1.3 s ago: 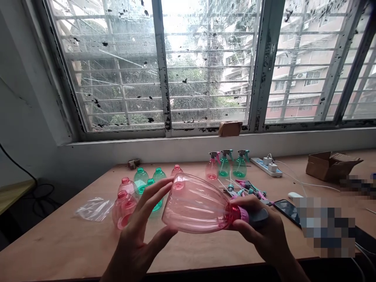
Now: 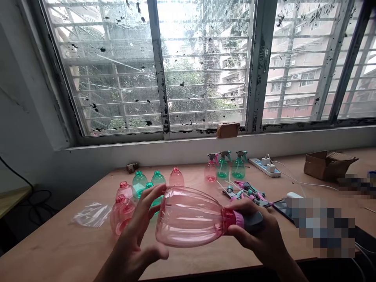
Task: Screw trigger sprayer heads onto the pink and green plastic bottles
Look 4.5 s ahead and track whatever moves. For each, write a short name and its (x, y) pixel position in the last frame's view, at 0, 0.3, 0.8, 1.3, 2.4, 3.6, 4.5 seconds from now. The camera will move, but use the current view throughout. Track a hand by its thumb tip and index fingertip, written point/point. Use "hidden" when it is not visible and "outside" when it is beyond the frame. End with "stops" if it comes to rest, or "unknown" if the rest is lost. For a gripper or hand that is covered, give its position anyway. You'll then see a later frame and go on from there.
pink plastic bottle: (191, 217) (194, 210) (193, 211) stops
pink and gray trigger sprayer head: (248, 221) (247, 212) (247, 214) (245, 216) (243, 214) (245, 214) (241, 212)
left hand: (161, 244)/(160, 190) (175, 240)/(166, 189) (176, 245)/(167, 187) (177, 235)/(166, 185) (182, 227)/(169, 184) (175, 241)/(168, 194) (170, 240)/(169, 192)
right hand: (225, 225)/(225, 214) (226, 219)/(225, 211) (224, 219)/(224, 212) (221, 222)/(223, 214) (224, 217)/(223, 213) (226, 220)/(224, 212) (222, 220)/(221, 214)

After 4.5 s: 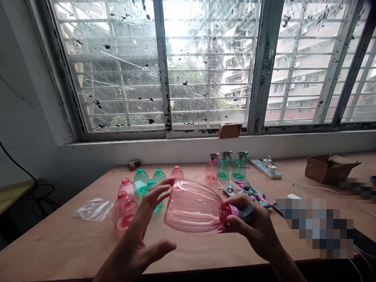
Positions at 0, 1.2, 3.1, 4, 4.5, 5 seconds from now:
pink plastic bottle: (194, 206) (192, 208) (193, 242) (205, 199) (205, 180) (205, 179)
pink and gray trigger sprayer head: hidden (235, 217) hidden (209, 176) (207, 161) (206, 161)
pink plastic bottle: (125, 211) (125, 211) (125, 211) (125, 211) (125, 211) (169, 223)
left hand: (173, 235)/(172, 189) (176, 217)/(175, 180) (170, 265)/(173, 234) (172, 203)/(172, 189) (136, 198)/(132, 187) unknown
right hand: (223, 217)/(223, 212) (220, 222)/(222, 212) (262, 266)/(240, 225) (205, 200)/(209, 186) (201, 181)/(203, 175) (231, 198)/(228, 190)

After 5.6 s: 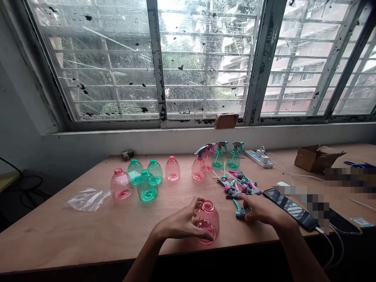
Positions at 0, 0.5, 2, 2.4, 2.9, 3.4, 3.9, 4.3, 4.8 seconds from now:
pink plastic bottle: (207, 222) (185, 196) (186, 202) (186, 202) (188, 202) (192, 196) (189, 197) (190, 195) (190, 194)
teal and gray trigger sprayer head: (241, 211) (250, 183) (246, 201) (251, 199) (257, 204) (261, 202) (259, 200) stops
left hand: (216, 245)/(209, 208) (192, 215)/(184, 180) (190, 225)/(172, 171) (188, 225)/(170, 173) (187, 226)/(170, 173) (186, 232)/(164, 164) (183, 218)/(162, 166) (182, 217)/(165, 168) (180, 215)/(165, 169)
right hand: (249, 219)/(235, 205) (248, 187)/(244, 184) (215, 205)/(217, 192) (216, 205)/(218, 198) (215, 209)/(219, 203) (220, 205)/(222, 202) (219, 202)/(221, 200) stops

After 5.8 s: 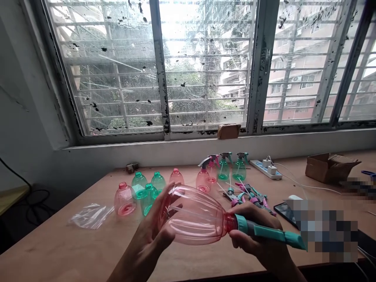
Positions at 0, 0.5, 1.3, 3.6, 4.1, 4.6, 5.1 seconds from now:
teal and gray trigger sprayer head: (264, 232) (264, 226) (262, 226) hidden hidden (262, 222) (264, 223)
left hand: (164, 227)/(172, 185) (178, 255)/(171, 188) (178, 247)/(172, 188) (180, 218)/(174, 184) unknown

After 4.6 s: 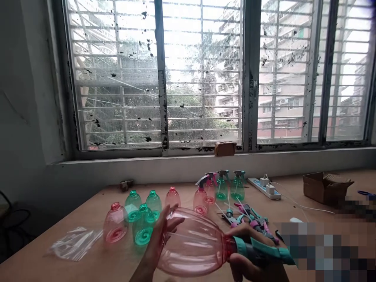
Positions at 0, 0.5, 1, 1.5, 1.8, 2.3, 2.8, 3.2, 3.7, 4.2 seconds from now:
pink plastic bottle: (190, 243) (191, 248) (192, 239) (191, 233) (192, 237) (194, 243) (197, 241) (198, 253) (199, 246) (199, 243)
teal and gray trigger sprayer head: (261, 251) (263, 251) (262, 242) (263, 244) (266, 251) (269, 250) (273, 249) (280, 254) (278, 250) (277, 247)
left hand: (166, 238)/(172, 201) (183, 275)/(167, 209) (182, 266)/(168, 208) (180, 248)/(169, 205) (178, 260)/(166, 208) outside/(168, 209) outside/(168, 217) outside/(170, 224) outside/(169, 222) (181, 279)/(170, 212)
right hand: (227, 254)/(223, 246) (230, 254)/(226, 247) (228, 251)/(233, 244) (227, 252)/(226, 241) (232, 260)/(229, 245) (236, 263)/(232, 248) (238, 259)/(236, 248) (243, 264)/(239, 249) (242, 257)/(237, 246) (241, 255)/(241, 240)

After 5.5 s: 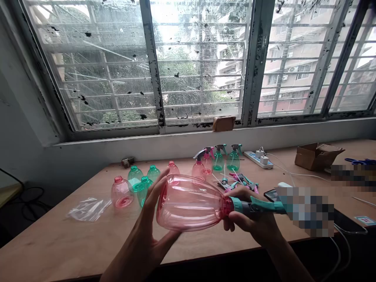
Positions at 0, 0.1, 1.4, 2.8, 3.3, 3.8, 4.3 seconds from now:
pink plastic bottle: (190, 203) (189, 204) (193, 213) (191, 206) (185, 211) (180, 208) (179, 214)
teal and gray trigger sprayer head: (257, 206) (257, 206) (265, 215) (258, 208) (243, 225) (231, 211) (220, 197)
left hand: (182, 222)/(166, 179) (185, 233)/(164, 179) (179, 244)/(162, 191) (174, 230)/(164, 182) (158, 197)/(173, 177) (166, 192)/(172, 182) (181, 218)/(175, 190)
right hand: (224, 215)/(223, 205) (225, 215)/(223, 205) (231, 218)/(229, 205) (238, 218)/(228, 220) (216, 228)/(211, 206) (209, 204)/(214, 212) (204, 191)/(214, 206)

